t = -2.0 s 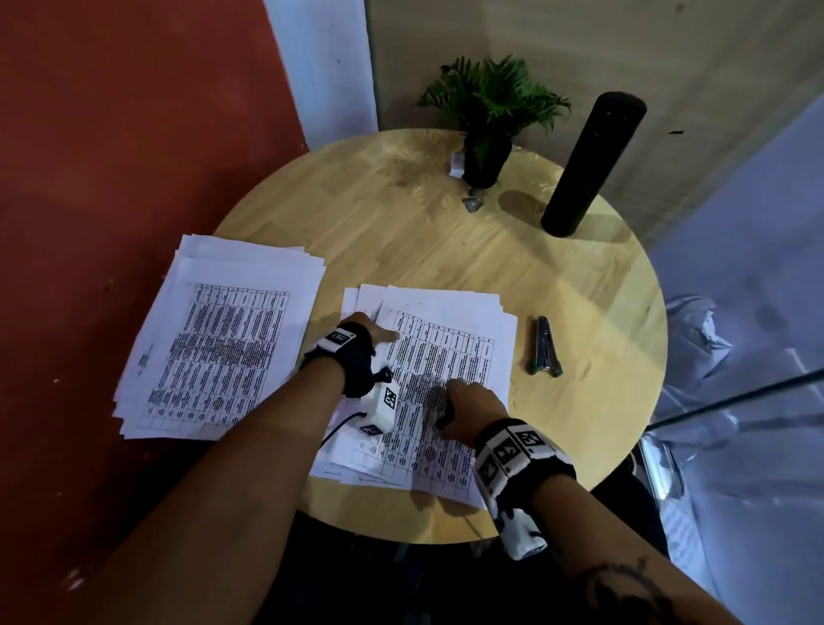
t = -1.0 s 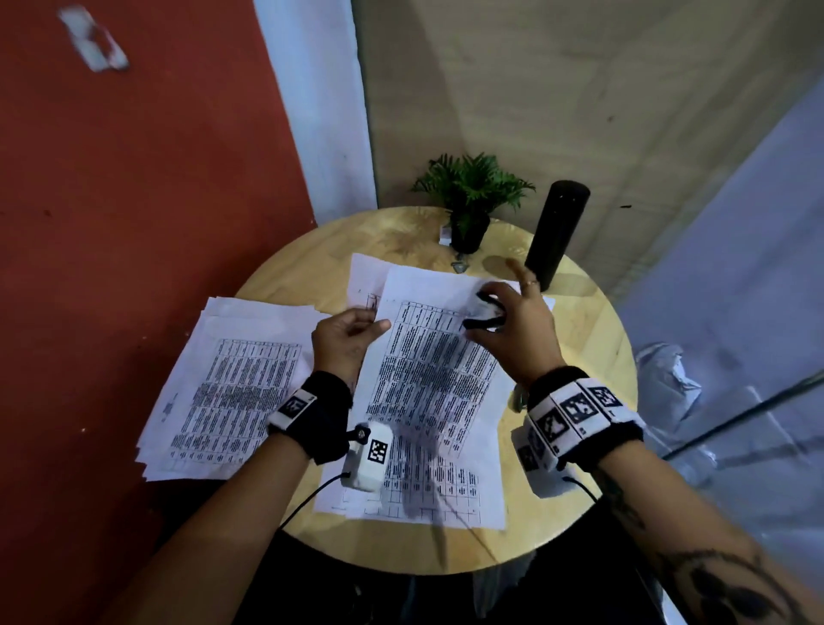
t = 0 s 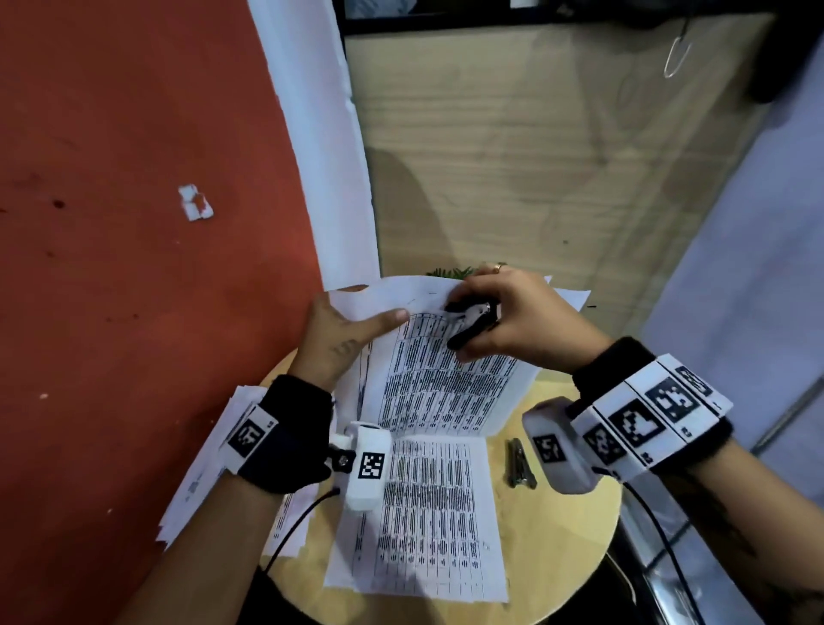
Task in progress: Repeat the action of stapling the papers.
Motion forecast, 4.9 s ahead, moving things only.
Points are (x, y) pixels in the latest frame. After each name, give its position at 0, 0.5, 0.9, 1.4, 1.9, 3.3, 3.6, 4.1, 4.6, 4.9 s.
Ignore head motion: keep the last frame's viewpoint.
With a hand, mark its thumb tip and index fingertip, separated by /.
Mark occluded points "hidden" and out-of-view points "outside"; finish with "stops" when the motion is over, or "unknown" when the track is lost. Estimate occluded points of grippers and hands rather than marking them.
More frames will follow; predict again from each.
small black staple remover: (474, 320) (463, 299) (434, 285) (424, 273) (425, 282) (444, 270) (438, 272) (448, 324) (447, 294) (450, 290)
set of printed sheets: (444, 358) (436, 337) (442, 361) (443, 370) (442, 376) (462, 369) (450, 368) (410, 342) (415, 349) (420, 349)
left hand: (407, 311)/(384, 282) (408, 268)/(393, 260) (408, 266)/(391, 255) (411, 257)/(371, 264) (417, 259)/(377, 281) (413, 245)/(385, 274) (398, 258)/(370, 296) (377, 267)/(350, 294) (391, 289)/(367, 283) (289, 213)/(277, 195)
right hand: (454, 359)/(445, 310) (433, 328)/(436, 276) (413, 306)/(418, 256) (411, 292)/(405, 242) (408, 286)/(397, 253) (412, 288)/(418, 248) (407, 290)/(415, 252) (430, 340)/(432, 311) (428, 328)/(424, 282) (429, 320)/(429, 275)

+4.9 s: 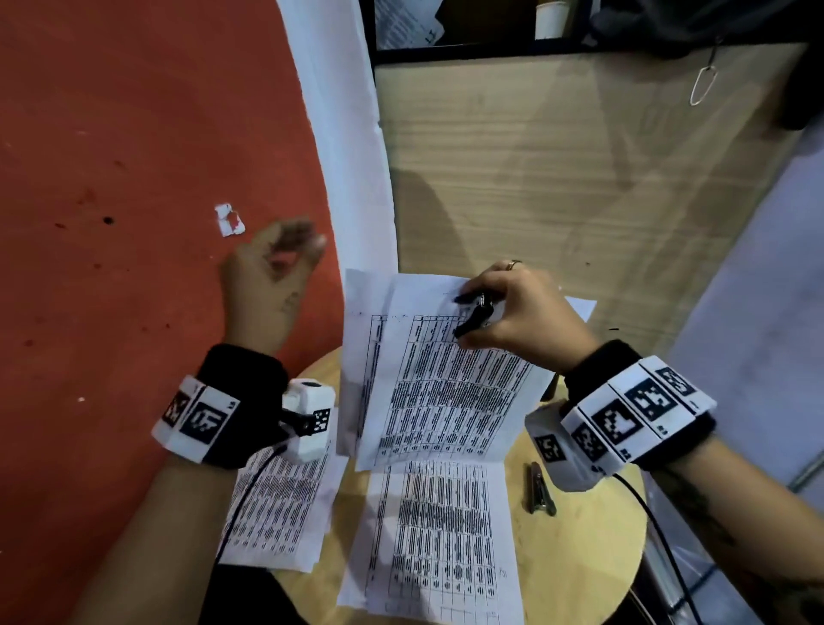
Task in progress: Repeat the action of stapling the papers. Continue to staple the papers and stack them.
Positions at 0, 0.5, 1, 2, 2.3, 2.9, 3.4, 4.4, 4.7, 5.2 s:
small black staple remover: (475, 313) (471, 317) (463, 302) (474, 293) (479, 289) (483, 352) (469, 378) (341, 447) (389, 464) (482, 506)
set of printed sheets: (444, 370) (454, 380) (452, 397) (440, 399) (439, 402) (411, 392) (385, 381) (293, 470) (300, 488) (281, 484)
left hand: (324, 237)/(313, 218) (455, 304)/(422, 310) (461, 299)/(434, 307) (447, 289)/(447, 285) (433, 285)/(433, 288) (423, 305)/(410, 304) (377, 312)/(377, 311) (244, 454)/(233, 451) (259, 443)/(233, 429) (323, 503)/(309, 465)
right hand: (454, 342)/(455, 297) (451, 347)/(452, 304) (451, 315)/(450, 274) (447, 307)/(454, 274) (447, 303)/(458, 270) (458, 369)/(468, 345) (456, 400)/(450, 373) (331, 443)/(331, 444) (380, 465)/(380, 462) (466, 503)/(469, 503)

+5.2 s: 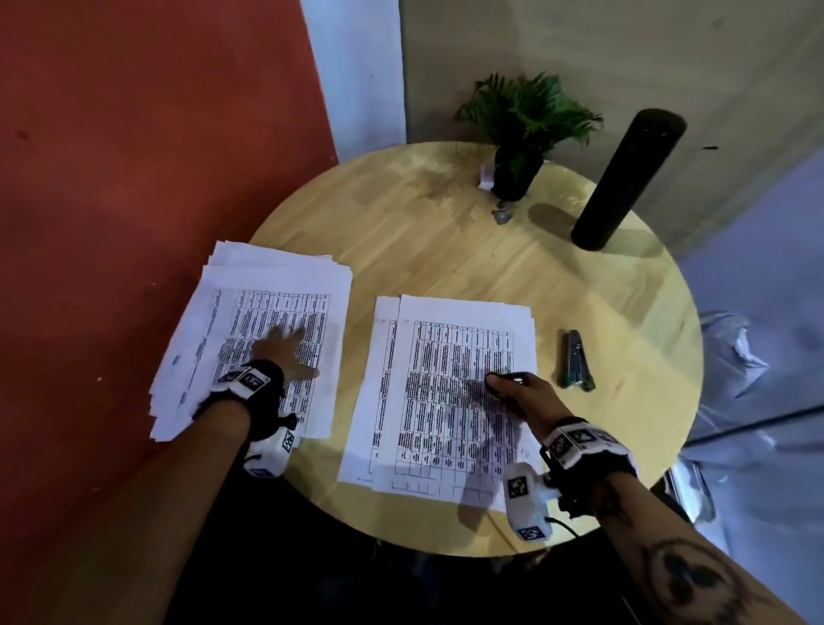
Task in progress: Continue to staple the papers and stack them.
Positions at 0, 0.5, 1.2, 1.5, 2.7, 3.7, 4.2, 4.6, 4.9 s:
small black staple remover: (506, 383) (503, 384) (503, 385) (504, 385) (544, 327) (703, 198) hidden hidden hidden
set of printed sheets: (448, 394) (450, 396) (446, 392) (447, 392) (465, 361) (510, 288) hidden hidden hidden
left hand: (315, 371)/(295, 327) (407, 350)/(367, 348) (396, 353)/(375, 352) (394, 351)/(367, 348) (404, 348)/(383, 309) (426, 173)/(407, 103) unknown
right hand: (487, 379)/(489, 378) (485, 382)/(491, 378) (484, 385)/(491, 379) (483, 383)/(491, 379) (515, 333)/(525, 316) (600, 300)/(622, 182) unknown

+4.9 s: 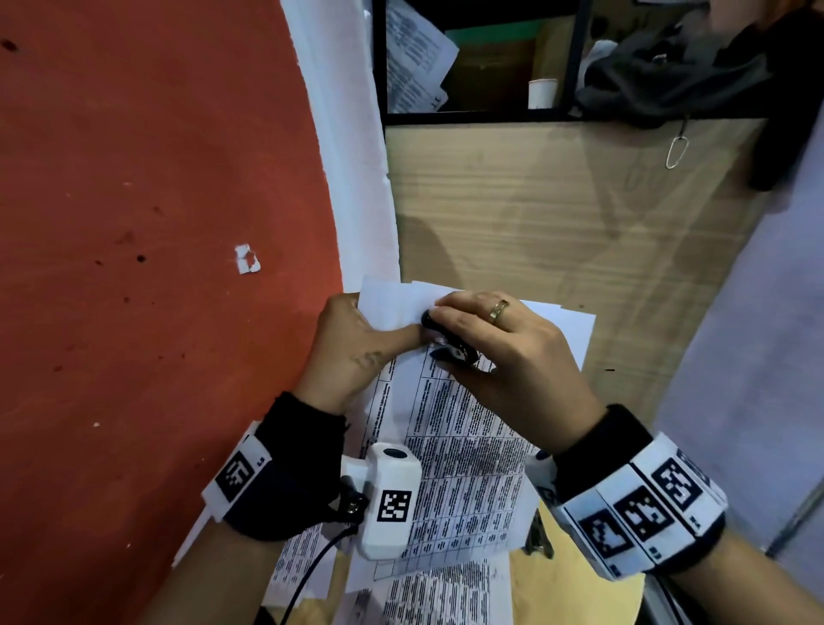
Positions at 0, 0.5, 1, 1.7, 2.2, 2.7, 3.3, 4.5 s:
small black staple remover: (449, 340) (446, 347) (447, 344) (517, 320) (466, 338) (465, 327) (468, 334) (471, 335)
set of printed sheets: (451, 432) (446, 437) (430, 443) (424, 440) (422, 430) (424, 431) (417, 427) (428, 438)
left hand: (446, 325)/(429, 299) (444, 328)/(427, 306) (432, 337)/(420, 308) (410, 333)/(413, 316) (417, 334)/(421, 319) (434, 322)/(424, 310) (444, 322)/(419, 304) (426, 327)/(436, 313)
right hand: (441, 347)/(431, 311) (443, 351)/(430, 319) (434, 343)/(427, 321) (484, 347)/(494, 306) (415, 332)/(433, 338) (424, 324)/(432, 326) (436, 330)/(433, 334) (428, 331)/(432, 338)

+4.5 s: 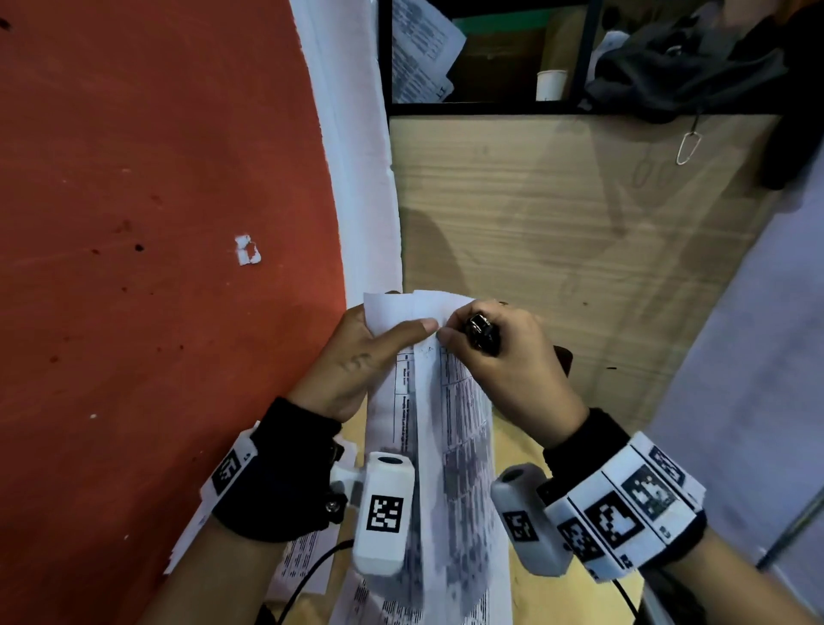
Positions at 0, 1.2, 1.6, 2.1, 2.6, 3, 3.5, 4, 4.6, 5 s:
small black staple remover: (482, 332) (506, 332) (510, 346) (524, 350) (509, 363) (530, 353) (520, 354) (535, 354) (490, 370) (491, 374)
set of printed sheets: (435, 438) (425, 366) (450, 348) (480, 394) (469, 423) (454, 411) (461, 447) (458, 449) (443, 473) (447, 489)
left hand: (435, 323)/(445, 309) (462, 365)/(463, 333) (446, 329)/(457, 324) (416, 425)/(417, 423) (461, 375)/(456, 356) (454, 349)/(438, 351) (480, 370)/(467, 367) (466, 360)/(451, 360) (471, 362)/(466, 361) (478, 367)/(465, 367)
right hand: (437, 328)/(440, 335) (456, 351)/(477, 327) (466, 353)/(485, 340) (499, 362)/(514, 350) (482, 379)/(503, 371) (502, 375)/(516, 367) (487, 369)/(501, 370) (495, 389)/(505, 340) (459, 388)/(469, 334) (460, 389)/(464, 341)

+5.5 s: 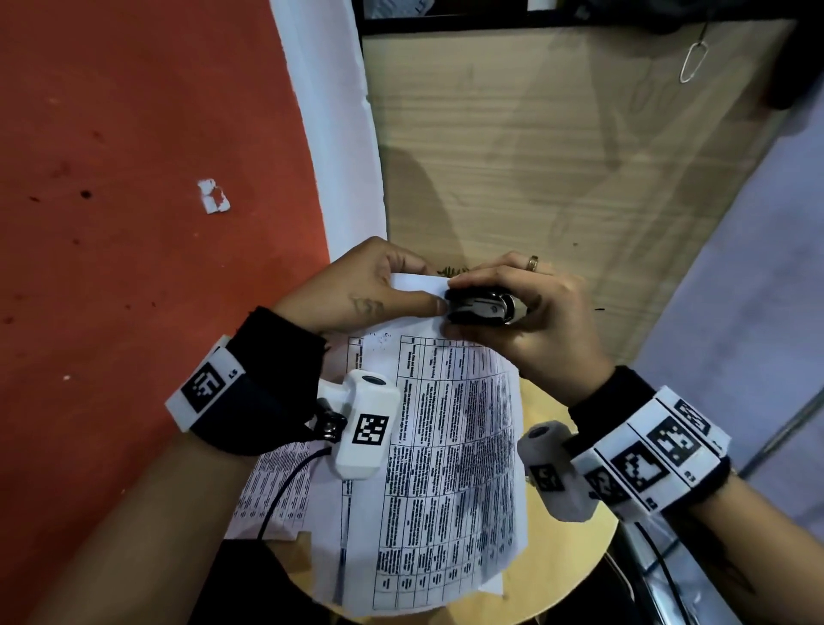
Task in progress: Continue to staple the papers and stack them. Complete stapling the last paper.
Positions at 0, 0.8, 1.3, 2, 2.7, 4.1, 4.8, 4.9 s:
small black staple remover: (482, 305) (496, 294) (503, 279) (495, 273) (498, 385) (473, 473) (476, 477) (492, 461)
set of printed sheets: (431, 438) (445, 436) (465, 435) (459, 366) (376, 408) (273, 450) stops
set of printed sheets: (493, 586) (493, 586) (493, 586) (493, 586) (493, 586) (493, 586) (428, 412) (426, 394)
left hand: (451, 307)/(455, 305) (454, 300)/(462, 299) (468, 307)/(470, 294) (475, 294)/(459, 291) (358, 314)/(341, 323) (387, 459)/(353, 447) (386, 456)/(365, 442) (383, 443)/(367, 420)
right hand: (438, 326)/(446, 281) (454, 312)/(461, 260) (455, 305)/(468, 266) (446, 298)/(464, 264) (470, 398)/(485, 391) (452, 482)/(470, 477) (457, 486)/(476, 480) (472, 471)/(483, 464)

